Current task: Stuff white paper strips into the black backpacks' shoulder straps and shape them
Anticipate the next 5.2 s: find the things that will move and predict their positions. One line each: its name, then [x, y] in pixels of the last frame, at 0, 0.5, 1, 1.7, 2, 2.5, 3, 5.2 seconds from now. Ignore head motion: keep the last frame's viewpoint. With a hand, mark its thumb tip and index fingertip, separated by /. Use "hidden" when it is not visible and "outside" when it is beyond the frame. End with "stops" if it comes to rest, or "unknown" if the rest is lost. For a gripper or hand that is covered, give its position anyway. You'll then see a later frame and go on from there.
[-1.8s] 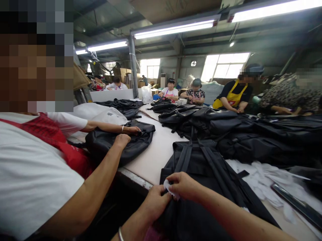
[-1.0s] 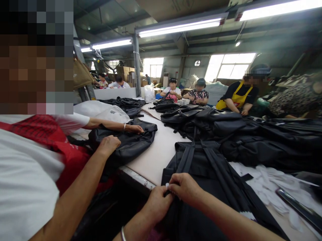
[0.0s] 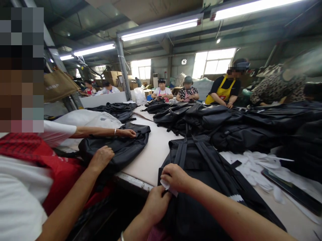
black backpack: [204, 187] [207, 188] [209, 189] [209, 188] [210, 188] [209, 187] [210, 188] [212, 189]
white paper strip: [169, 187] [166, 184] [168, 185] [167, 185] [168, 186] [167, 182] [168, 184] [185, 194]
left hand: [170, 192]/[174, 196] [167, 179]/[163, 194] [165, 184]/[167, 191] [166, 177]/[162, 191] [171, 185]/[166, 196] [173, 178]/[169, 194] [173, 178]/[170, 193] [184, 207]/[179, 216]
right hand: [164, 176]/[163, 179] [171, 184]/[173, 193] [171, 185]/[173, 191] [172, 184]/[176, 192] [179, 183]/[181, 189] [173, 181]/[175, 193] [173, 182]/[177, 192] [247, 214]/[252, 217]

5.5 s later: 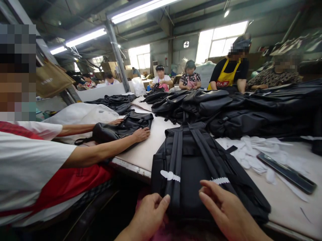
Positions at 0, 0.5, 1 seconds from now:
left hand: [169, 193]/[165, 208] [178, 204]/[172, 204] [159, 164]/[153, 164]
right hand: [202, 194]/[199, 184] [177, 198]/[176, 187] [237, 166]/[240, 165]

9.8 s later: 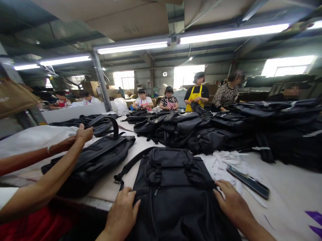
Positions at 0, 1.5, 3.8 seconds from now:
black backpack: [175, 195] [166, 180] [182, 178]
left hand: [137, 200]/[137, 192] [177, 189]/[179, 178] [177, 162]/[180, 165]
right hand: [216, 191]/[213, 184] [177, 165]/[174, 166] [212, 203]/[208, 208]

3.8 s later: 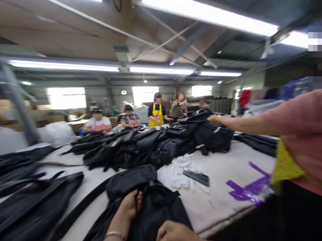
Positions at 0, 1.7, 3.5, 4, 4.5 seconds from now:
black backpack: [141, 208] [136, 226] [132, 228] [134, 226] [134, 220]
left hand: [138, 189]/[141, 190] [139, 194]/[139, 196] [136, 239]/outside [138, 199]/[140, 206] [136, 201]/[134, 212]
right hand: [164, 221]/[162, 228] [140, 236]/outside [135, 212]/[134, 215] [135, 212]/[136, 220] [141, 217]/[144, 228]

